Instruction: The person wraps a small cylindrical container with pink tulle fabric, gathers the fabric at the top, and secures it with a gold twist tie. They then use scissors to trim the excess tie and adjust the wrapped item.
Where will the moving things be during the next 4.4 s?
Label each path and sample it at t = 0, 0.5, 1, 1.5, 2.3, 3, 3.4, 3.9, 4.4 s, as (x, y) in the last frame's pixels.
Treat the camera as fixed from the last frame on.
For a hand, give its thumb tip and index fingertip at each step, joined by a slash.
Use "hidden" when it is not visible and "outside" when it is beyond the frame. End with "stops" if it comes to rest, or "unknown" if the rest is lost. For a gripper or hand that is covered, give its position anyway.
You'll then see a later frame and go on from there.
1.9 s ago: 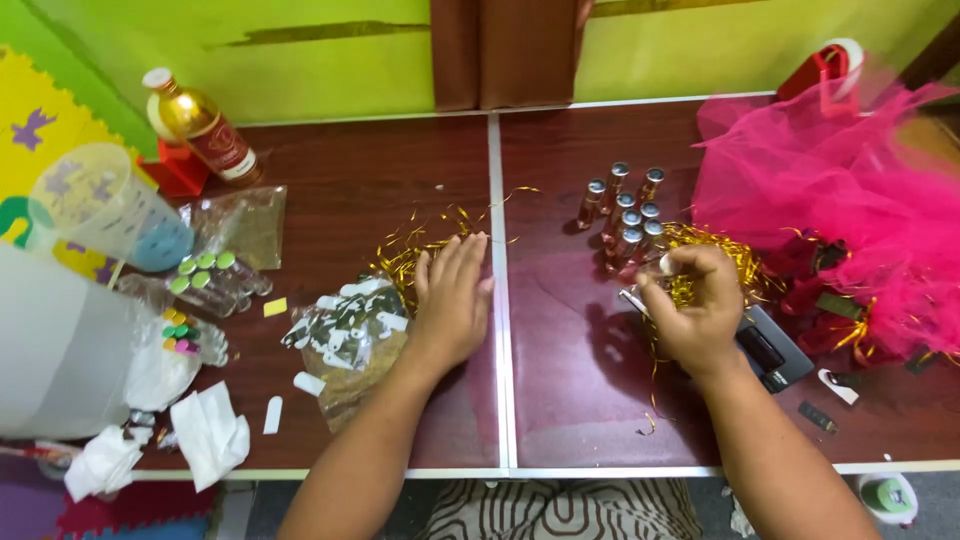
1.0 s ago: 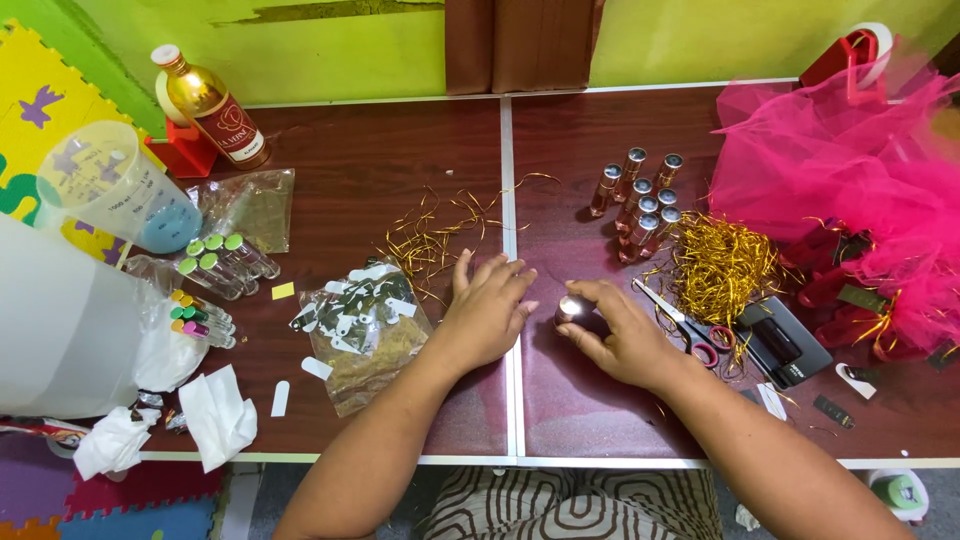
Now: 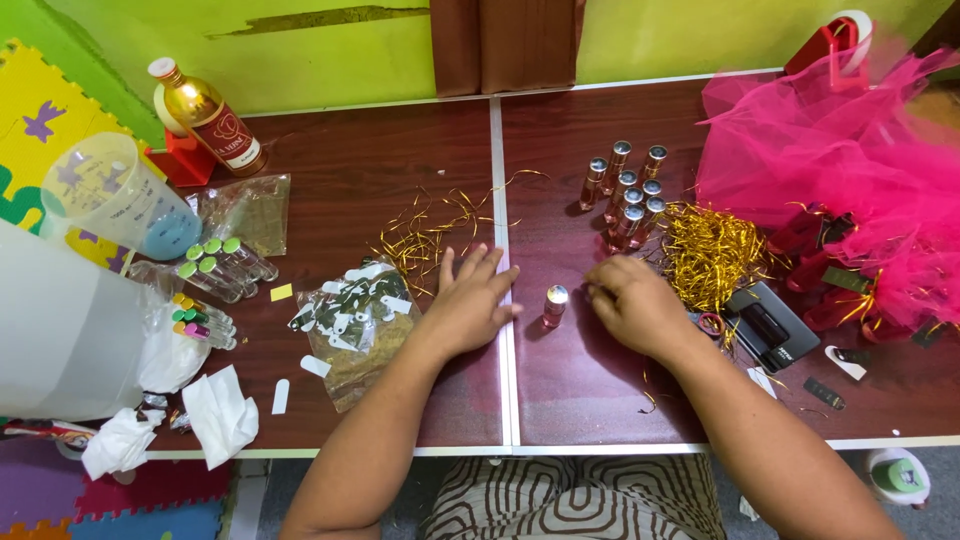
left hand: (520, 316)/(517, 274) (481, 292)/(491, 280) (542, 354)/(542, 293) (541, 370)/(535, 288) (542, 373)/(535, 291) (530, 319)/(540, 294) (518, 299)/(526, 279) (444, 406)/(492, 362) (501, 397)/(507, 386)
right hand: (596, 296)/(591, 283) (610, 283)/(608, 271) (626, 268)/(621, 259) (562, 332)/(557, 302) (567, 325)/(566, 304) (609, 290)/(597, 283) (599, 284)/(598, 276) (595, 280)/(597, 277) (596, 280)/(606, 243)

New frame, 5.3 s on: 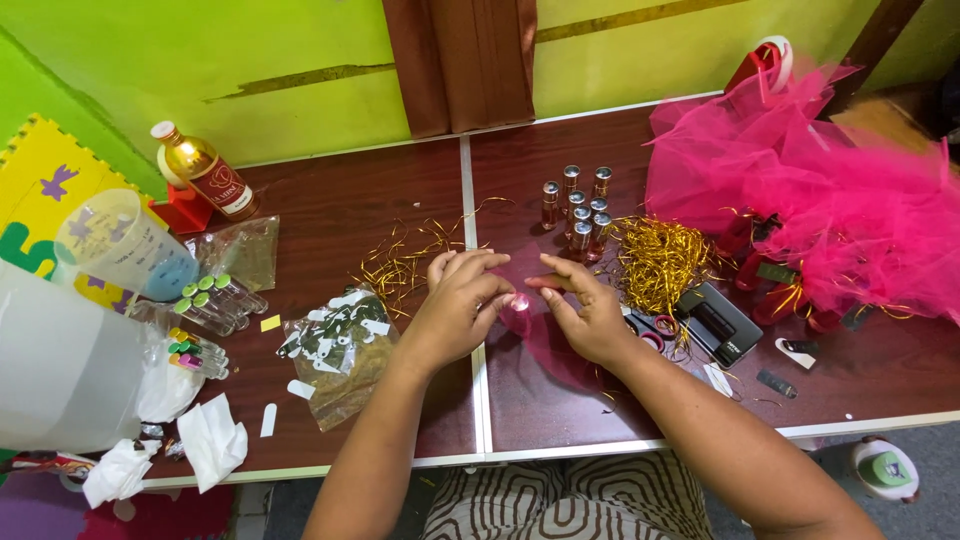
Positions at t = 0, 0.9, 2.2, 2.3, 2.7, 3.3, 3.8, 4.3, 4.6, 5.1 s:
piece of pink tulle: (540, 330) (534, 325) (525, 321) (524, 321) (524, 318) (521, 313) (521, 316) (497, 311) stops
left hand: (512, 302)/(509, 295) (516, 289)/(516, 284) (513, 301)/(512, 297) (513, 301)/(512, 299) (512, 300)/(511, 297) (513, 299)/(513, 297) (515, 301)/(515, 298) (426, 311)/(429, 283) (410, 300)/(417, 286) (456, 329)/(459, 290)
right hand: (544, 293)/(536, 258) (521, 323)/(528, 272) (529, 297)/(530, 272) (527, 299)/(527, 271) (516, 312)/(514, 285) (514, 308)/(515, 303) stops

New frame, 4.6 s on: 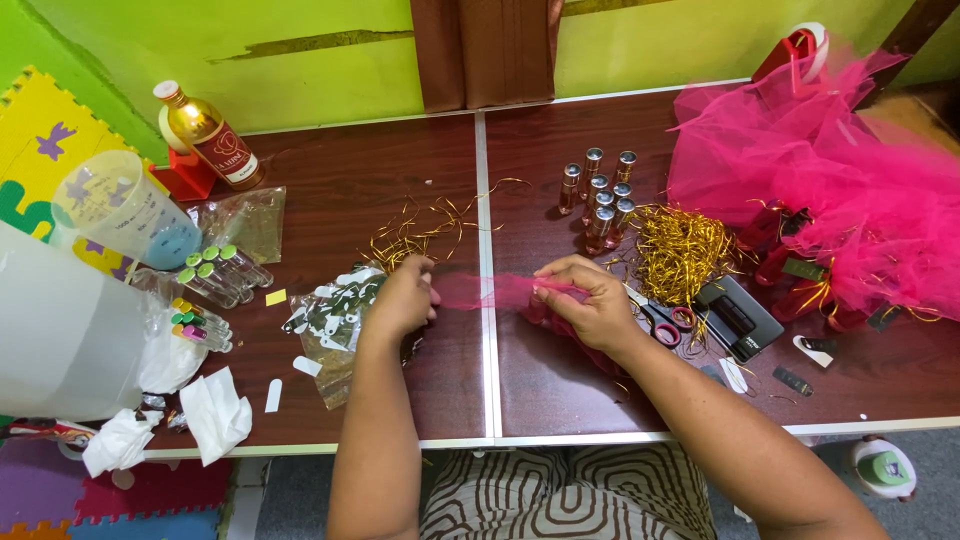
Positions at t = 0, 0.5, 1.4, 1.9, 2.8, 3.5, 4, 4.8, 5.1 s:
piece of pink tulle: (514, 297) (514, 294) (533, 296) (533, 296) (540, 295) (543, 302) (546, 302) (559, 304) (559, 306)
left hand: (424, 281)/(431, 267) (469, 313)/(473, 273) (530, 297)/(529, 283) (538, 294)/(538, 277) (548, 302)/(554, 288) (554, 307)/(562, 296) (551, 305)/(561, 299) stops
right hand: (538, 291)/(540, 291) (535, 291)/(539, 289) (534, 292)/(538, 290) (537, 294)/(536, 288) (543, 301)/(543, 287) (549, 304)/(550, 292) (556, 295)/(559, 276) (607, 315)/(603, 307) (628, 281)/(626, 264)

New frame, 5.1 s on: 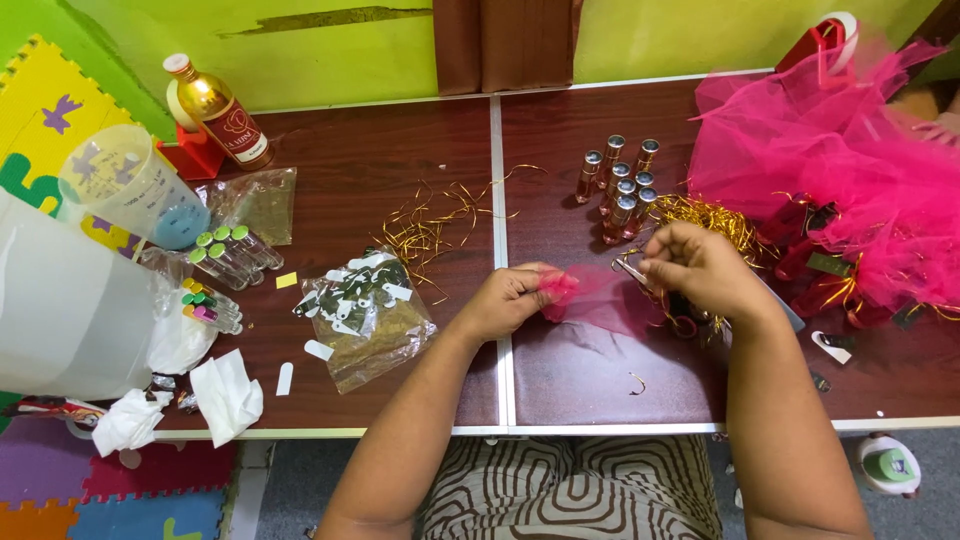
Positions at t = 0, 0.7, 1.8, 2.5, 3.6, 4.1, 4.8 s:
small perfume bottle with silver cap: (554, 307) (551, 308) (554, 312) (562, 313) (566, 325) stops
piece of pink tulle: (576, 294) (570, 294) (579, 298) (578, 297) (563, 315) (576, 310) (572, 309)
left hand: (562, 291)/(571, 289) (555, 294)/(570, 281) (561, 296)/(565, 303) (567, 301)/(574, 297) (581, 315)/(590, 299) (579, 306)/(591, 298) (581, 321)/(589, 302)
right hand: (645, 271)/(643, 254) (722, 205)/(729, 208) (632, 296)/(635, 295) (600, 280)/(609, 284) (580, 307)/(587, 305) (652, 303)/(653, 281) (581, 311)/(587, 304)

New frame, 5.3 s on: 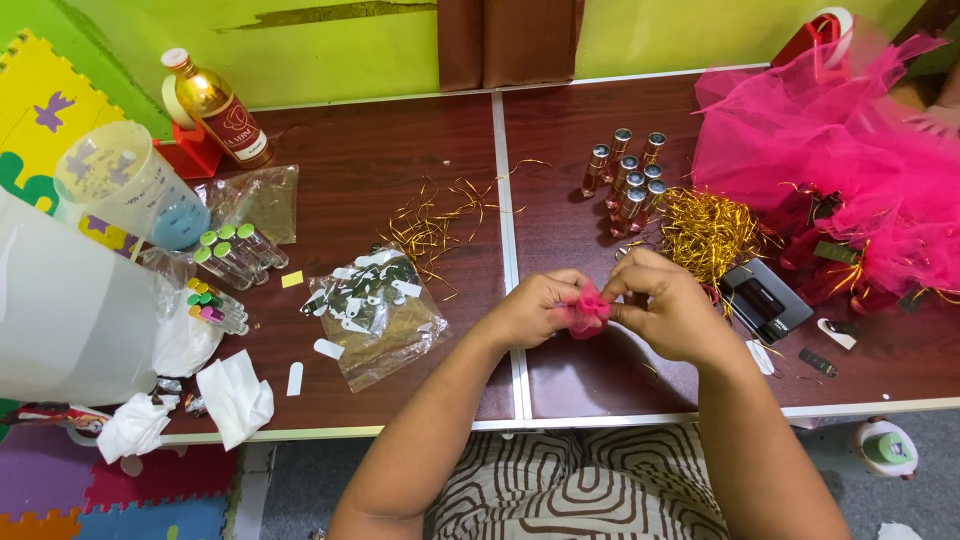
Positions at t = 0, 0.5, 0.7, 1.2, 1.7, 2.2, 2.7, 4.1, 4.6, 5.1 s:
small perfume bottle with silver cap: (582, 324) (580, 322) (583, 334) (594, 309) (594, 319) (595, 329) (595, 339) hidden hidden (628, 314)
piece of pink tulle: (586, 310) (586, 306) (590, 311) (588, 293) (594, 298) (594, 296) (595, 306) (601, 315) (615, 325) (656, 294)
left hand: (600, 322)/(598, 321) (602, 311)/(603, 313) (598, 310)/(605, 309) (595, 296)/(599, 291) (597, 283)/(611, 290) (591, 287)/(603, 298) (601, 304)/(607, 316) (610, 310)/(619, 303) (598, 304)/(626, 305) (623, 339)/(592, 274)
right hand: (600, 312)/(606, 303) (603, 317)/(610, 281) (590, 345)/(590, 278) (580, 327)/(588, 259) (588, 318)/(572, 275) (593, 316)/(581, 288) (586, 328)/(580, 333) (595, 328)/(587, 326) (594, 320)/(585, 316) (636, 294)/(603, 285)

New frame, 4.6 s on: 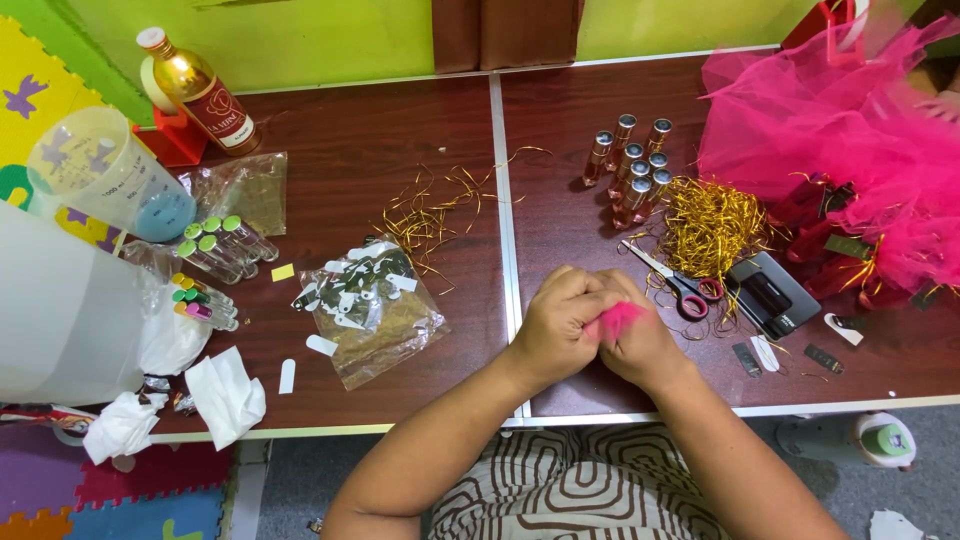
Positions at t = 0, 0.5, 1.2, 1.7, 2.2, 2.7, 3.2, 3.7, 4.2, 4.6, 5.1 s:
small perfume bottle with silver cap: hidden (630, 308) (608, 314) (616, 308) (616, 320) (622, 320) (622, 322) (612, 325) (607, 323) (605, 331) (597, 341)
piece of pink tulle: (617, 320) (659, 288) (638, 300) (647, 281) (646, 295) (635, 308) (638, 311) (650, 300) (644, 311) (646, 315) (632, 318)
left hand: (599, 299)/(628, 300) (625, 335)/(593, 267) (604, 338)/(602, 317) (610, 318)/(597, 315) (616, 350)/(610, 344) (616, 354)/(607, 348) (610, 356)/(619, 339) (602, 360)/(599, 334) (591, 352)/(590, 331) (585, 361)/(594, 337) (580, 372)/(593, 354)
right hand: (595, 313)/(585, 309) (638, 288)/(604, 279) (621, 286)/(582, 273) (636, 264)/(610, 296) (652, 270)/(626, 307) (670, 259)/(651, 306) (681, 261)/(654, 310) (662, 269)/(633, 316) (640, 290)/(622, 304) (640, 296)/(626, 315) (622, 309)/(618, 329)

